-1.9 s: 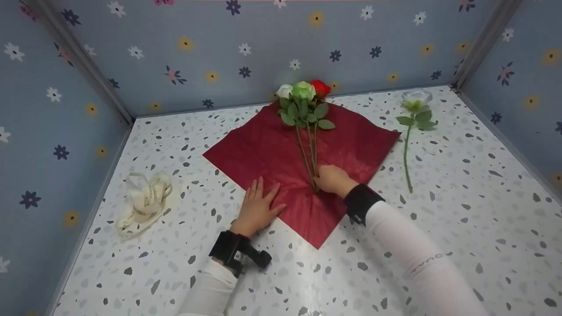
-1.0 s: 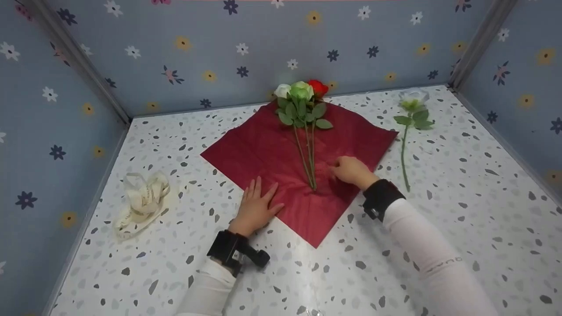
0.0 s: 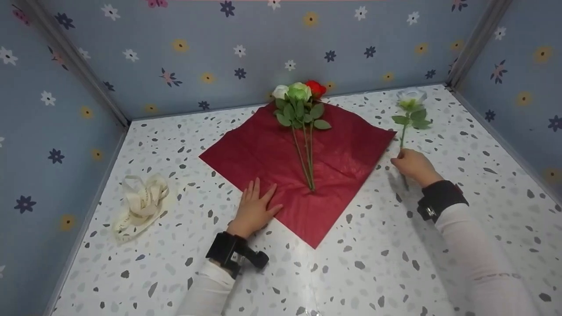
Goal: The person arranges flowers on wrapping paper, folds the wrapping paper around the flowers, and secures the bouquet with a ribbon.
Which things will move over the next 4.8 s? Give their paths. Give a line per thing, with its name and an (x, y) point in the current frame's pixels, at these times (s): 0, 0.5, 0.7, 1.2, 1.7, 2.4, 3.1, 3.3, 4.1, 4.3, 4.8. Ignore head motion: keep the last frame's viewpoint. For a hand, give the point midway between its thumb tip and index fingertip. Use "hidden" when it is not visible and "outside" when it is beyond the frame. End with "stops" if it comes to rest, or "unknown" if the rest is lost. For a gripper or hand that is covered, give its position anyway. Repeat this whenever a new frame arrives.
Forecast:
pale blue rose: (407, 122) (408, 122) (407, 123) (406, 122) (405, 119) (373, 93) (323, 102) (316, 107) (315, 115) (316, 117) (318, 121)
right hand: (388, 158) (400, 177) (400, 178) (397, 177) (395, 173) (364, 154) (322, 160) (316, 164) (306, 174) (302, 176) (300, 178)

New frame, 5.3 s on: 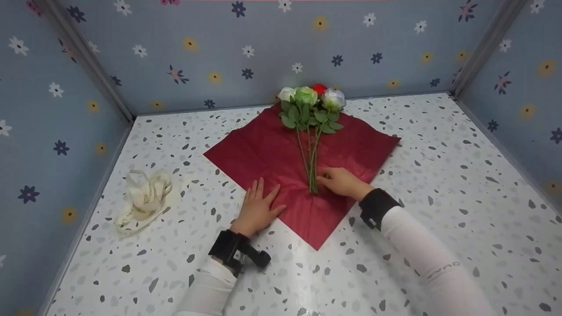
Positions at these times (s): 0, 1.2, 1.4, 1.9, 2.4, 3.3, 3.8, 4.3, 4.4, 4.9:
left hand: (276, 192) (277, 193) (278, 198) (278, 198) (278, 201) (265, 190) (265, 197) (266, 200) (264, 196) (274, 188)
right hand: (312, 176) (339, 193) (338, 192) (336, 188) (335, 181) (344, 184) (351, 188) stops

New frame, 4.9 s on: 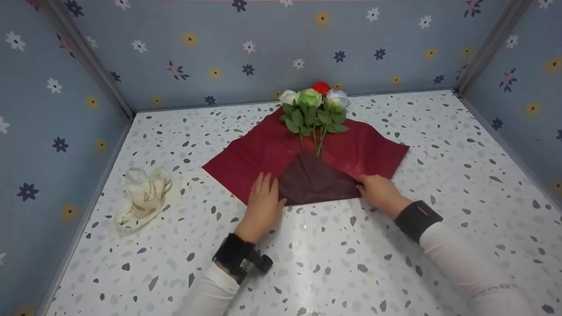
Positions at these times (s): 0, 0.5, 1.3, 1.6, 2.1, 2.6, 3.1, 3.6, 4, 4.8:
left hand: (275, 187) (291, 209) (292, 210) (289, 207) (290, 208) (284, 207) (264, 196) (250, 177) (232, 173) (291, 186)
right hand: (352, 184) (352, 183) (295, 203) (299, 206) (349, 195) (370, 166) (302, 187) unknown

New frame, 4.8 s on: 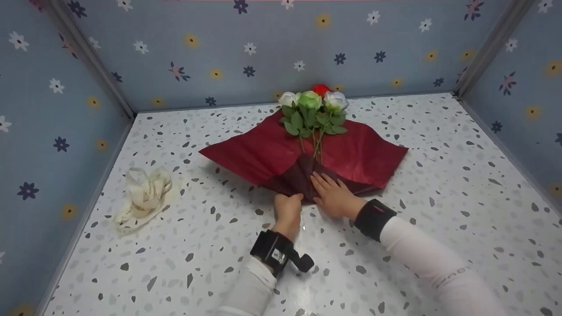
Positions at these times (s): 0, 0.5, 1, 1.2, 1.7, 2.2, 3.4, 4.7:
dark red wrapping paper: (308, 163) (324, 159) (327, 154) (328, 154) (330, 152) (331, 154) (332, 155) (329, 167)
bunch of white, green and red roses: (310, 118) (310, 118) (310, 118) (310, 118) (310, 118) (310, 118) (308, 100) (309, 113)
left hand: (290, 187) (298, 177) (311, 177) (313, 178) (310, 180) (313, 183) (318, 187) (309, 185)
right hand: (305, 184) (307, 183) (306, 173) (307, 177) (313, 184) (315, 182) (346, 165) (304, 203)

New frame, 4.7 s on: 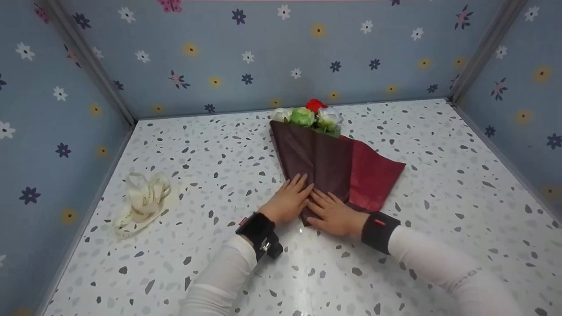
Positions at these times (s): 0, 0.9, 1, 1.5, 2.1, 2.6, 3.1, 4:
dark red wrapping paper: (325, 171) (320, 181) stops
bunch of white, green and red roses: (302, 117) (295, 123) (296, 123) (295, 123) (290, 122) stops
left hand: (305, 189) (299, 202) (300, 198) (301, 172) (272, 156) (259, 150) (311, 184) (303, 181)
right hand: (301, 206) (299, 216) stops

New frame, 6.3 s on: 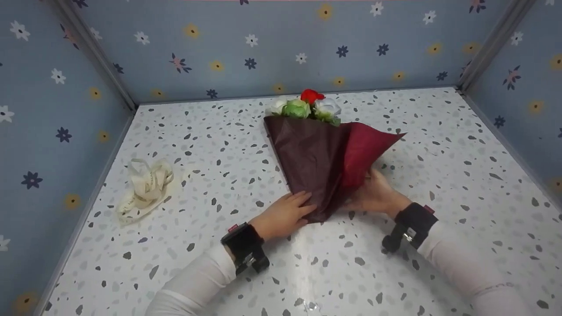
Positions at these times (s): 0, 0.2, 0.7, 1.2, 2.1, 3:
dark red wrapping paper: (320, 162) (311, 161) (298, 159) (292, 163) (298, 165) (298, 168)
left hand: (307, 209) (306, 208) (301, 213) (314, 216) (315, 231) unknown
right hand: (340, 161) (334, 160) (303, 179) (301, 180) (303, 196) (308, 150)

